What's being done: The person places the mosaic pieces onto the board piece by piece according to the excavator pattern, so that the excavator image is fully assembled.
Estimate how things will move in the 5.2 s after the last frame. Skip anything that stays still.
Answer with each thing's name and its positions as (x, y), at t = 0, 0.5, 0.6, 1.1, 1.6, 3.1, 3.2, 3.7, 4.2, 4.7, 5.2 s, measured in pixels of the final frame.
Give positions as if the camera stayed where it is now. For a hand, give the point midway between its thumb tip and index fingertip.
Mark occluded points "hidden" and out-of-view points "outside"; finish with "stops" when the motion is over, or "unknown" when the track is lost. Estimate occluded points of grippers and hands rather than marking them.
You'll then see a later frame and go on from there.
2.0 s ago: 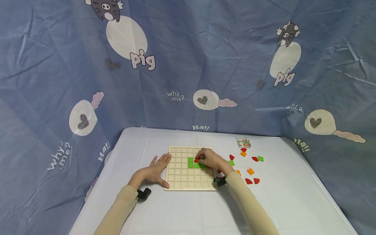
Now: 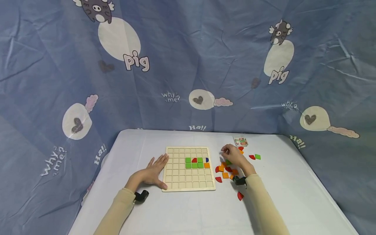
red quarter-circle tile: (229, 156) (229, 156) (229, 156) (229, 156) (228, 156) (189, 171) stops
right hand: (218, 153) (237, 153) (237, 153) (231, 154) (224, 156) (184, 172) (184, 172) (184, 173) (196, 163) (232, 153) (237, 153)

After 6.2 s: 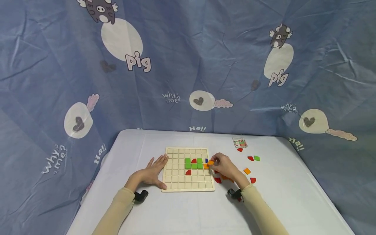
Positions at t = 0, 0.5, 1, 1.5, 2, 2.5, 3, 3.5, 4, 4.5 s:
orange square tile: (210, 163) (194, 173) stops
orange square tile: (247, 171) (247, 171) (247, 171) (247, 171) (247, 171) (247, 171) (248, 171) (243, 169) (211, 171) (200, 172)
right hand: (207, 164) (191, 174) (190, 172) (190, 172) (200, 168) (239, 169) (245, 172) (238, 170) (209, 172) (197, 173)

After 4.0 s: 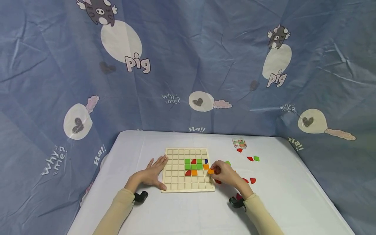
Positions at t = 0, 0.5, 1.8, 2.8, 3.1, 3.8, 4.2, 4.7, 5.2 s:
orange square tile: (211, 171) (200, 173) stops
red quarter-circle tile: (250, 159) (250, 159) (250, 158) (243, 163) (242, 163) (242, 161) (224, 164) (208, 173) (206, 172)
right hand: (208, 173) (197, 173) (242, 161) (242, 160) (238, 163) (235, 162) (218, 166) (202, 175) (201, 173)

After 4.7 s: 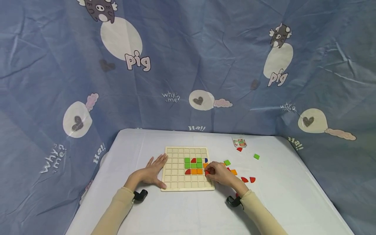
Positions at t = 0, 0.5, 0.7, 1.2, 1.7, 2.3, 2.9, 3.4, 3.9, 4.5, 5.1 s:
red quarter-circle tile: (240, 149) (240, 149) (240, 149) (240, 149) (240, 149) (241, 154) (240, 155) (238, 157) (217, 170) (207, 177) (207, 177)
right hand: (201, 174) (201, 172) (201, 172) (222, 156) (236, 150) (236, 155) (234, 156) (231, 158) (210, 171) (202, 178) (204, 177)

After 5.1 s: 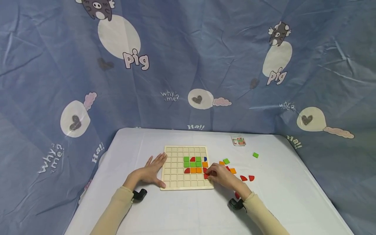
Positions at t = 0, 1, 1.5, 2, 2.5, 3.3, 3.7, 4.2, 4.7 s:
orange square tile: (233, 170) (232, 172) (232, 172) (232, 171) (232, 172) (208, 173) (200, 178) stops
right hand: (203, 176) (227, 174) (227, 174) (228, 172) (227, 173) (204, 175) (196, 179) (195, 177) (203, 171)

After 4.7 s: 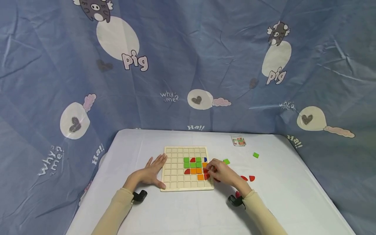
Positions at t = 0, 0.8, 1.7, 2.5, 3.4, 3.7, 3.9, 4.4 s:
orange square tile: (222, 164) (222, 164) (208, 168) (193, 177) stops
right hand: (204, 171) (216, 165) (204, 169) (188, 178) (201, 170) (217, 167) stops

